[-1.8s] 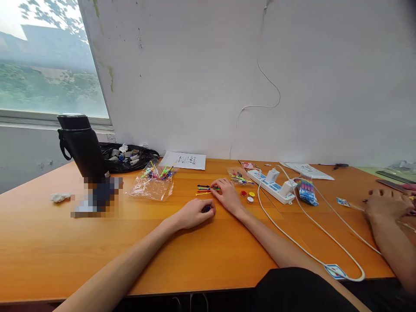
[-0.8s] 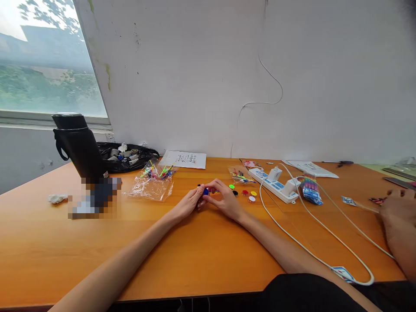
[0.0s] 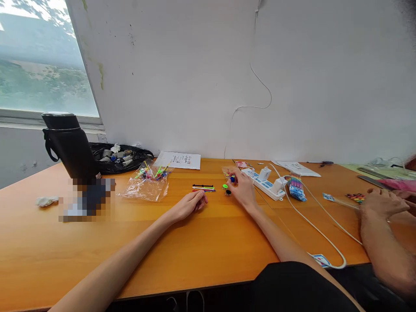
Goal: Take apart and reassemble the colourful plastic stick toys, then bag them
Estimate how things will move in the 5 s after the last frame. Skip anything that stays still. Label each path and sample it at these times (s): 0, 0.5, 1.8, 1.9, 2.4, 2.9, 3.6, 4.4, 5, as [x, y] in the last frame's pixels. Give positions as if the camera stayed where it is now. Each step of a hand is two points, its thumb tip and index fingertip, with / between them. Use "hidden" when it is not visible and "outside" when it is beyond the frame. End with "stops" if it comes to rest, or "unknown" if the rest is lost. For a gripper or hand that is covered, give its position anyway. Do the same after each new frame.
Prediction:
blue plastic disc: [232, 179] [233, 198] hidden hidden hidden hidden hidden hidden hidden
left hand: [205, 191]/[207, 204] [205, 193]/[207, 205] [190, 203]/[186, 201] stops
right hand: [230, 180]/[230, 177] [231, 196]/[231, 193] [218, 202]/[227, 206] [217, 203]/[226, 206] [216, 203]/[225, 206] [216, 201]/[226, 205] [216, 202]/[225, 206] [216, 202]/[226, 206] [228, 187]/[226, 185]

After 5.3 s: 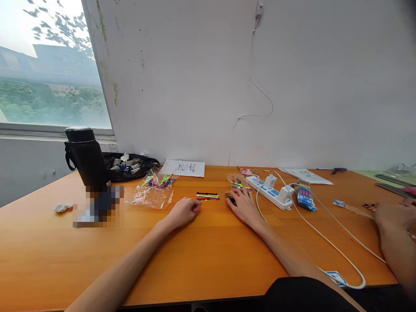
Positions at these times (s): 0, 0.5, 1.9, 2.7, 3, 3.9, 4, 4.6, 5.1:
green plastic disc: [229, 194] hidden [191, 189] [195, 192] [195, 191] [199, 191] stops
green plastic stick: [208, 196] [208, 196] [208, 196] [208, 196] [208, 196] [220, 179] [215, 181] [213, 181] [205, 190]
left hand: [193, 212]/[191, 211] [193, 212]/[192, 210] [195, 191]/[193, 189] [200, 193]/[198, 193] [199, 192]/[198, 193] [200, 192]/[202, 188] [199, 191]/[200, 186] [197, 192]/[198, 186] [198, 194]/[200, 188]
right hand: [229, 198]/[226, 194] [228, 196]/[224, 192] [216, 193]/[213, 193] [224, 195]/[218, 195] [222, 196]/[220, 197] [224, 185]/[223, 188] [222, 184]/[221, 186] [215, 191]/[214, 193] [210, 200]/[209, 201]

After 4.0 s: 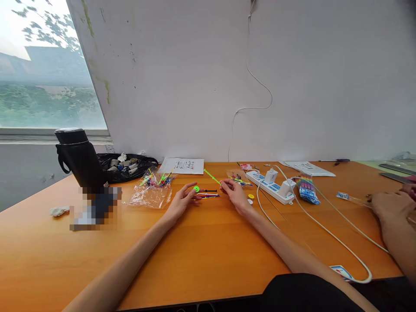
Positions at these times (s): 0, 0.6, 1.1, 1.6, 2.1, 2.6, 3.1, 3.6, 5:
green plastic stick: [213, 178] [212, 178] [203, 188] [203, 187] [202, 189] [200, 193] [199, 195] [199, 196] [194, 185]
left hand: [197, 189]/[199, 184] [196, 190]/[197, 184] [197, 192]/[199, 186] [201, 197]/[203, 191] [200, 195]/[202, 189] [202, 197]/[205, 191] [204, 199]/[203, 189] [204, 200]/[203, 194] [196, 185]/[195, 184]
right hand: [221, 181]/[221, 183] [214, 188]/[213, 191] [209, 198]/[209, 199] [209, 198]/[209, 199] [209, 199]/[208, 200] [208, 202]/[208, 203] [207, 203]/[207, 205] [207, 205]/[208, 207] [211, 197]/[208, 201]

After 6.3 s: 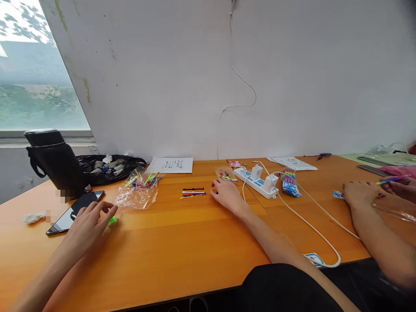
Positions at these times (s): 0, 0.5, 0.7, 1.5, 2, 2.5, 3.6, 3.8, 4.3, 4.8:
black plastic disc: [210, 193] [202, 192] [192, 198] [183, 192] [183, 191] [183, 191] [184, 189] stops
black plastic stick: [193, 189] [193, 188] [193, 188] [193, 187] [194, 188] [188, 182] [189, 186] [186, 186] stops
right hand: [212, 188]/[212, 188] [200, 195]/[198, 191] [192, 204]/[191, 198] [204, 193]/[201, 192] [203, 185]/[203, 184] [200, 184]/[201, 182] [194, 196]/[196, 201] [193, 196]/[196, 203] [192, 199]/[198, 206] [192, 203]/[196, 207]

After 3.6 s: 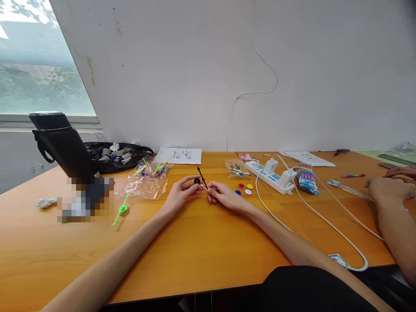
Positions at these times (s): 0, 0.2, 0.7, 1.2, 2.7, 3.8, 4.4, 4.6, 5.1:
black plastic disc: [197, 181] [198, 182] [199, 182] [200, 183] [191, 178] [136, 206] stops
black plastic stick: [203, 179] [200, 178] [199, 181] [199, 181] [191, 180] [135, 208] stops
left hand: [200, 184]/[200, 177] [201, 185]/[201, 178] [202, 186]/[202, 179] [203, 186]/[204, 182] [194, 179]/[193, 174] [142, 206]/[138, 204] [140, 197]/[130, 200] [160, 187]/[152, 194] [195, 191]/[193, 193]
right hand: [207, 188]/[209, 194] [207, 189]/[209, 196] [205, 192]/[210, 199] [205, 196]/[209, 200] [206, 197]/[206, 201] [207, 198]/[208, 202] [207, 199]/[209, 203] [207, 199]/[208, 202] [216, 186]/[215, 190]

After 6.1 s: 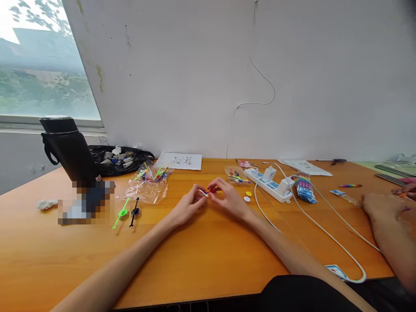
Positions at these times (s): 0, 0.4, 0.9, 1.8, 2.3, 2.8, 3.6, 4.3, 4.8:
red plastic disc: [213, 189] [205, 192] [197, 187] [200, 192] [202, 191] [202, 192] [197, 186] [199, 187] [193, 183]
red plastic stick: [207, 193] [207, 193] [207, 193] [207, 193] [211, 192] [215, 184] [200, 184] [200, 188] [196, 185]
left hand: [207, 197]/[207, 195] [206, 194]/[204, 198] [200, 188]/[199, 192] [205, 195]/[204, 198] [205, 193]/[205, 197] [206, 194]/[205, 197] [199, 187]/[199, 183] [203, 190]/[201, 182] [199, 186]/[198, 182]
right hand: [212, 193]/[210, 191] [211, 196]/[207, 193] [217, 194]/[211, 194] [221, 191]/[220, 191] [220, 191]/[221, 192] [224, 187]/[224, 188] [209, 191]/[208, 190] [208, 193]/[207, 194] [207, 195]/[205, 196]

